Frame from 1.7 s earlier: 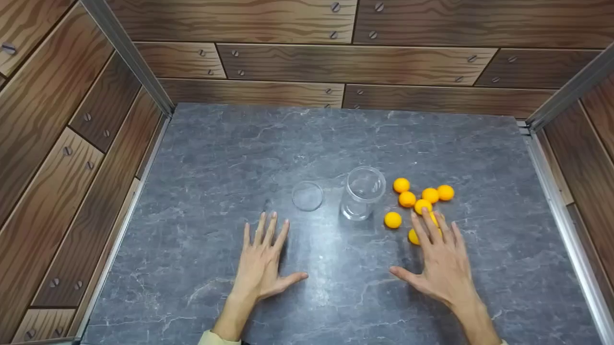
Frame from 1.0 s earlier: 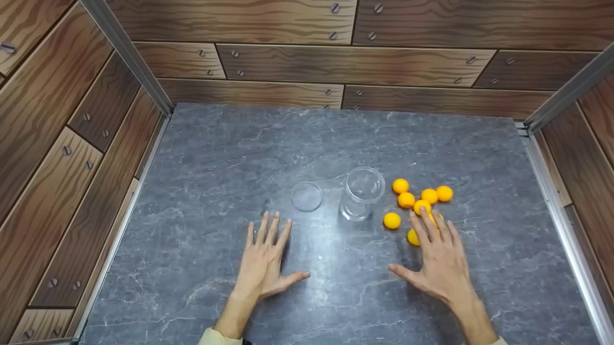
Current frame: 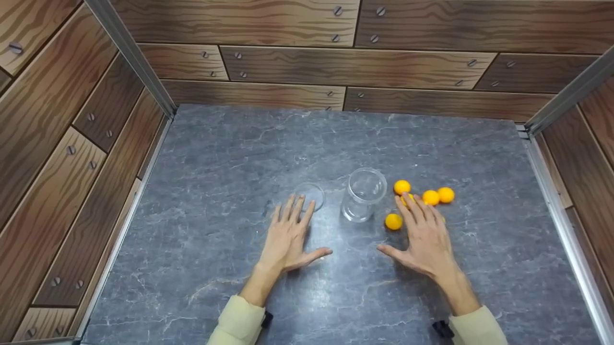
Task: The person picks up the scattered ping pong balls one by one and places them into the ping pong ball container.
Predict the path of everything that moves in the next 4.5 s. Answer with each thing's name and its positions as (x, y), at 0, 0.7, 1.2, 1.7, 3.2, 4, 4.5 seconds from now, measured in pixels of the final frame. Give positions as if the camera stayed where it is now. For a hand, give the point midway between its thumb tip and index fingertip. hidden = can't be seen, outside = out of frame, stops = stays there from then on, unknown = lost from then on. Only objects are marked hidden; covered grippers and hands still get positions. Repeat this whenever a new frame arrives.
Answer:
clear plastic cylindrical container: (363, 196) (363, 196) (363, 196) (363, 195) (361, 202) (354, 209) (350, 215)
left hand: (330, 227) (347, 214) (354, 206) (358, 200) (358, 206) (352, 214) (349, 221)
right hand: (394, 225) (388, 214) (386, 208) (383, 205) (377, 210) (371, 218) (367, 223)

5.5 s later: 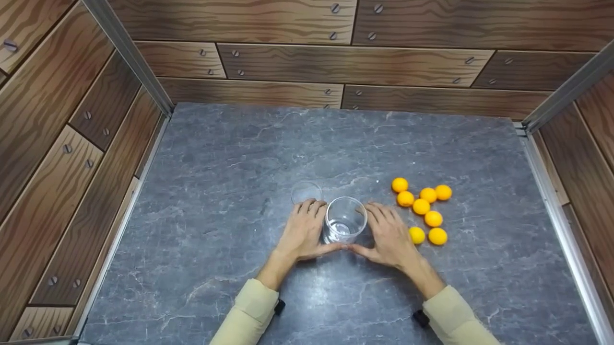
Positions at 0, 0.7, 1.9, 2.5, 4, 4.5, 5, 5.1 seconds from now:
orange ping pong ball: (389, 219) (389, 219) (389, 219) (389, 219) (389, 217) (389, 213) (384, 207) (383, 207)
right hand: (360, 229) (362, 232) (391, 224) (394, 222) (394, 220) (394, 216) (388, 212) (387, 212)

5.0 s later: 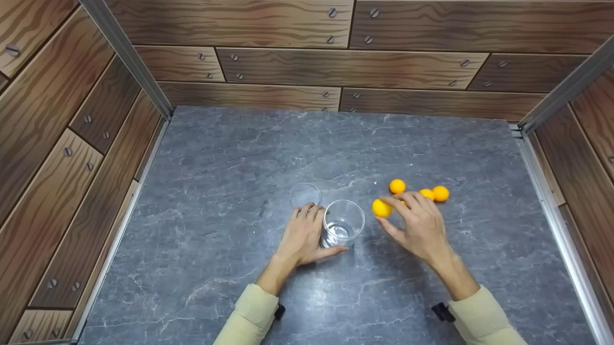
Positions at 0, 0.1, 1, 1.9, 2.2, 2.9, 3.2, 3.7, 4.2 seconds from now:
orange ping pong ball: (382, 208) (380, 208) (347, 214) (337, 216) (335, 217) (338, 244) stops
right hand: (386, 213) (385, 213) (353, 218) (342, 221) (341, 221) (345, 222) (351, 221) (377, 217) (400, 219)

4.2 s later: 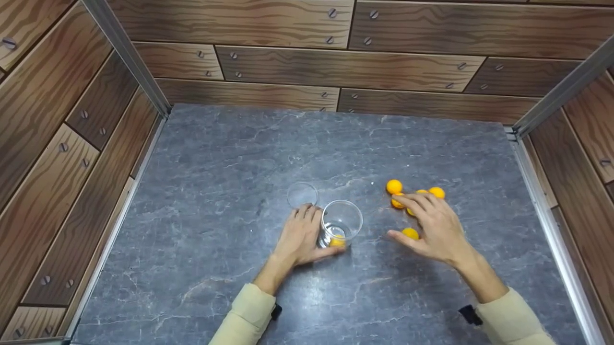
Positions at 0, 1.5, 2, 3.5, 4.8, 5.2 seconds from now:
orange ping pong ball: (410, 236) (410, 236) (410, 236) (402, 229) (377, 214) (365, 209)
right hand: (397, 219) (412, 235) (414, 236) (407, 232) (384, 217) (373, 214)

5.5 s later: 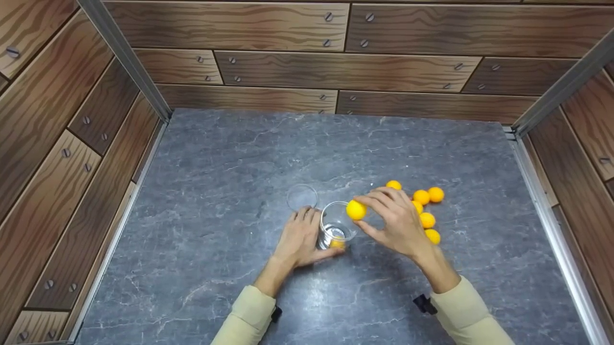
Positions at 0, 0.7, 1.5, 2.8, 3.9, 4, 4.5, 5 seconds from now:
orange ping pong ball: (356, 210) (344, 213) (332, 222) (328, 230) stops
right hand: (363, 214) (350, 216) (342, 218) (370, 221) (417, 228) (420, 229) (434, 233) (436, 237)

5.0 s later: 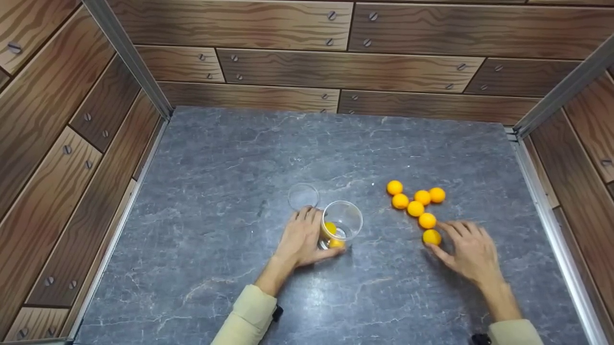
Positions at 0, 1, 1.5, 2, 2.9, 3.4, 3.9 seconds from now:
orange ping pong ball: (432, 238) (432, 238) (431, 238) (425, 235) (405, 229) (391, 223) (379, 217)
right hand: (437, 237) (436, 242) (435, 242) (429, 240) (410, 234) (397, 226) (385, 220)

